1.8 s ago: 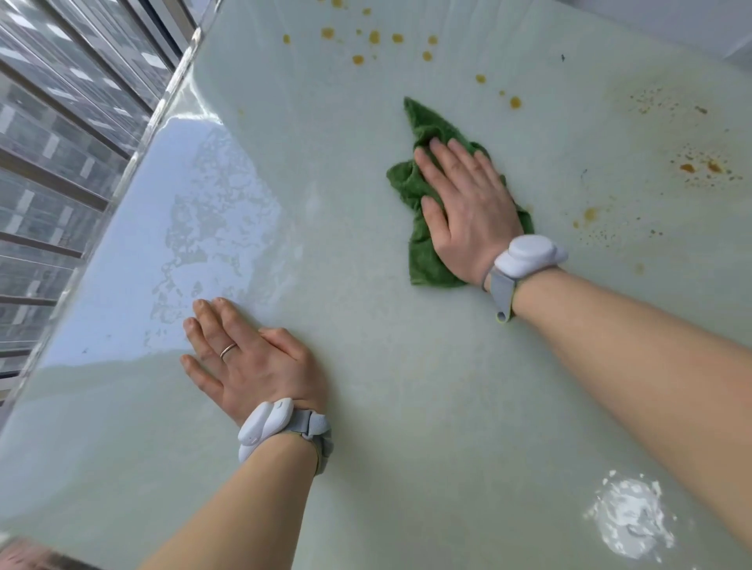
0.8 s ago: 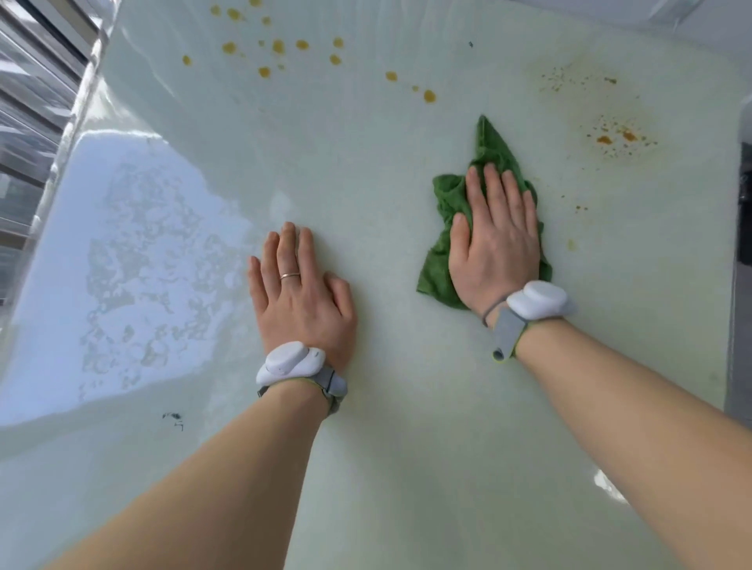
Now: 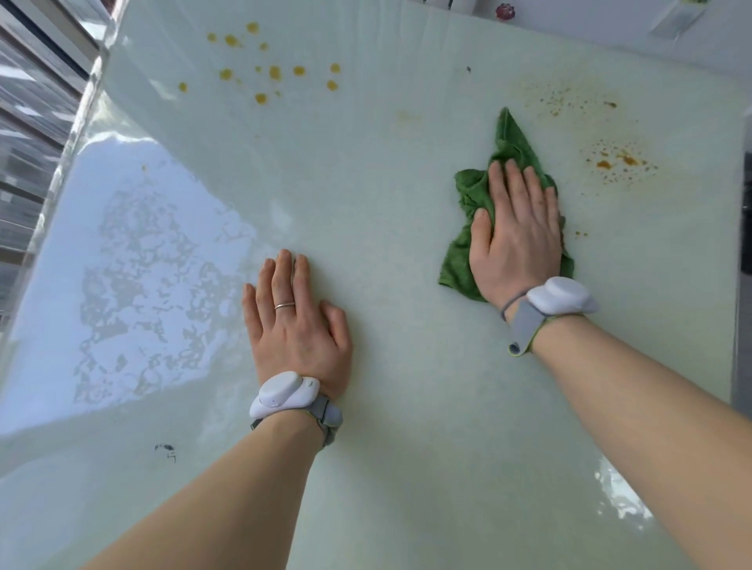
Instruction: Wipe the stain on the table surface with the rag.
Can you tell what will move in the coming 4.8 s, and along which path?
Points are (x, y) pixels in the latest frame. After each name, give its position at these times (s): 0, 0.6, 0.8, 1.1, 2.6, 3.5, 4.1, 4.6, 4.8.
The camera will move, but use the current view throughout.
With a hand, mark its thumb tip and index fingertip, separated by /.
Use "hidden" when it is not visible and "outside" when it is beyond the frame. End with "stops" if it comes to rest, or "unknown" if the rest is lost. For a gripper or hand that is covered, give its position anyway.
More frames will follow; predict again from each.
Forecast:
dark green rag: (499, 212) (442, 225) (539, 204) (487, 222) (393, 178) (351, 203) (244, 292) (253, 135) (245, 83)
left hand: (319, 304)/(292, 260) (317, 309)/(294, 260) (312, 309)/(291, 261) (312, 312)/(292, 262) (295, 250)/(283, 223) (296, 253)/(284, 221) (179, 132)/(172, 108) (168, 162)/(166, 142) (169, 163)/(168, 144)
right hand: (482, 211)/(500, 166) (421, 224)/(422, 177) (524, 200)/(541, 158) (466, 219)/(494, 178) (364, 188)/(374, 139) (325, 220)/(327, 171) (207, 294)/(201, 249) (227, 134)/(222, 92) (215, 81)/(217, 42)

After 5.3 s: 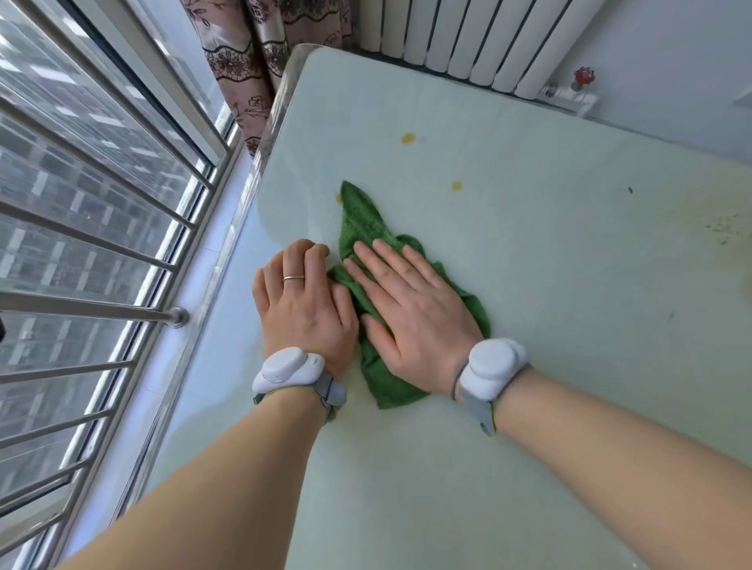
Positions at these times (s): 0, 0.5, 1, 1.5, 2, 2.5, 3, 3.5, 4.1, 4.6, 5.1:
dark green rag: (397, 300) (452, 145) (443, 191) (372, 259) (389, 217) (402, 389) (435, 273) (433, 208) (458, 327) (681, 314) (679, 306)
left hand: (330, 286)/(326, 260) (325, 283)/(323, 260) (323, 280)/(320, 267) (323, 275)/(318, 271) (244, 243)/(247, 226) (291, 264)/(291, 235) (308, 284)/(295, 250) (311, 288)/(293, 252) (410, 273)/(378, 228) (584, 335)/(563, 282) (585, 335)/(563, 284)
right hand: (368, 309)/(357, 256) (427, 138)/(441, 94) (423, 186)/(420, 145) (341, 270)/(339, 223) (353, 223)/(368, 172) (378, 403)/(357, 349) (407, 285)/(406, 232) (411, 218)/(409, 174) (435, 334)/(428, 283) (665, 312)/(675, 271) (660, 307)/(664, 259)

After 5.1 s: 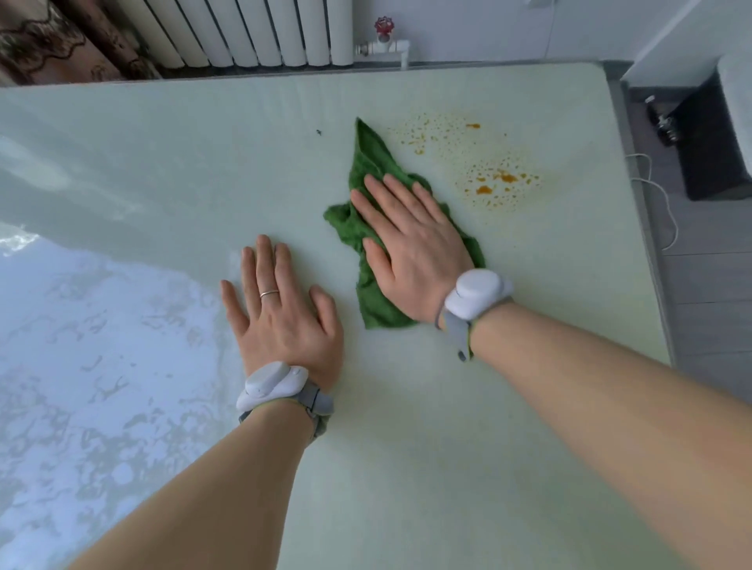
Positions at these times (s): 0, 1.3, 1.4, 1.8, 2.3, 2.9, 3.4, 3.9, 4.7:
dark green rag: (394, 229) (475, 131) (479, 152) (451, 200) (407, 244) (516, 188) (488, 291) (484, 286) (570, 143)
right hand: (372, 237)/(364, 189) (459, 127)/(469, 87) (459, 153)/(474, 112) (424, 202)/(431, 153) (377, 252)/(387, 201) (489, 186)/(508, 146) (463, 293)/(464, 243) (455, 292)/(467, 241) (554, 137)/(572, 100)

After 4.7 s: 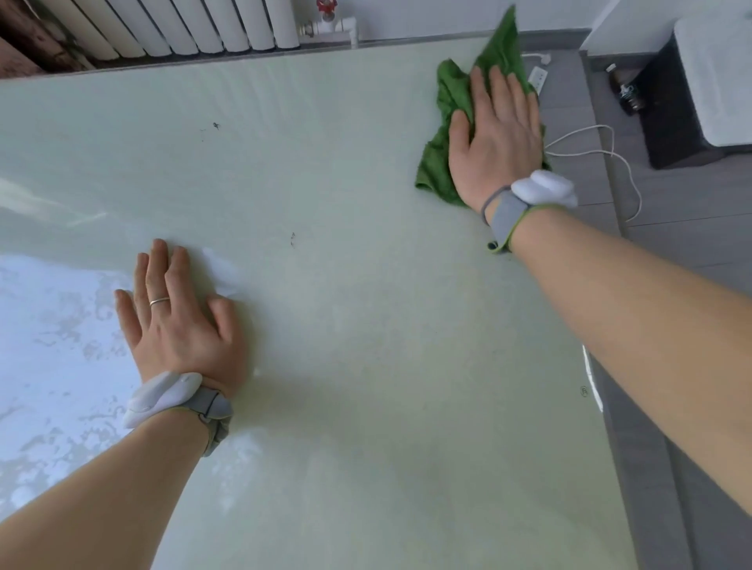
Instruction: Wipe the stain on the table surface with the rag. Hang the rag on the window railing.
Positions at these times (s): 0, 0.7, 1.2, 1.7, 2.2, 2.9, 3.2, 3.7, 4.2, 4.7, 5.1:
dark green rag: (482, 120) (489, 170) (480, 324) (297, 275) (443, 307) (445, 407) (482, 252) (513, 436) (543, 342) (433, 471) outside
left hand: (206, 304)/(172, 253) (205, 302)/(171, 252) (206, 301)/(171, 251) (184, 298)/(173, 251) (112, 310)/(138, 268) (264, 372)/(245, 330) (285, 379)/(246, 327) (284, 383)/(244, 327) (286, 384)/(246, 326) (298, 491)/(267, 355) unknown
right hand: (462, 115)/(480, 74) (471, 163)/(494, 119) (454, 325)/(469, 275) (261, 293)/(275, 236) (419, 310)/(444, 260) (419, 412)/(411, 355) (461, 254)/(467, 207) (482, 435)/(498, 379) (530, 332)/(549, 293) (447, 436)/(457, 443) unknown

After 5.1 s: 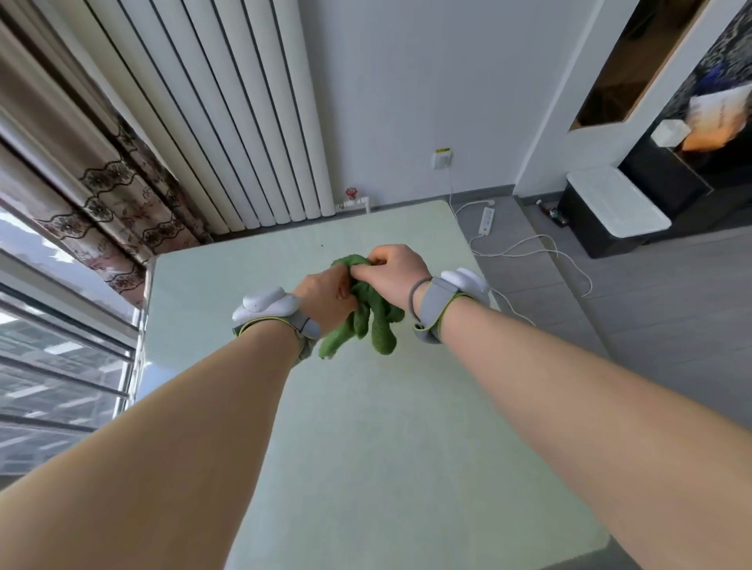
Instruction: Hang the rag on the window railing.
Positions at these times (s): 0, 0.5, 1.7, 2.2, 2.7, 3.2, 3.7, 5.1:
dark green rag: (364, 308) (374, 382) outside outside outside outside outside outside
left hand: (351, 295)/(346, 290) (342, 340)/(342, 340) outside outside outside outside outside outside
right hand: (356, 271)/(370, 280) (348, 339)/(366, 347) outside outside outside outside outside outside

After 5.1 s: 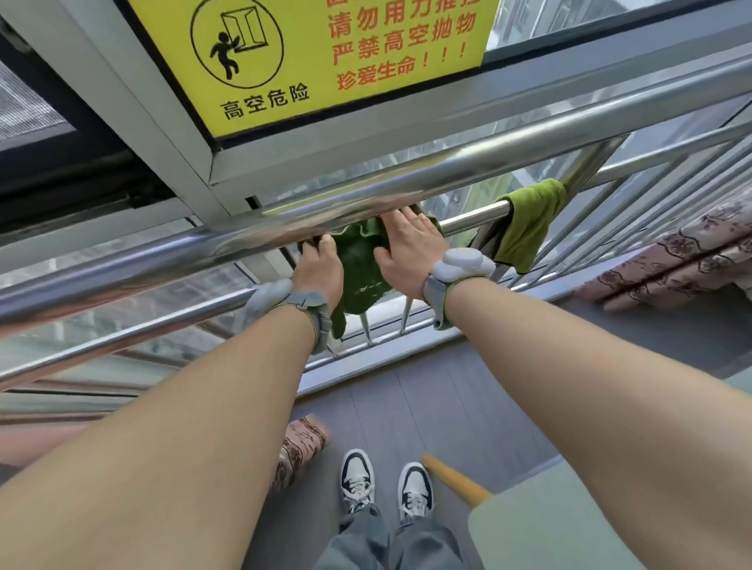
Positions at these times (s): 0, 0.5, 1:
dark green rag: (362, 264) (374, 268) (417, 267)
left hand: (321, 243)/(313, 253) (347, 259)/(334, 254) (412, 265)/(403, 240)
right hand: (379, 245)/(377, 213) (389, 240)/(400, 234) (426, 227)/(431, 216)

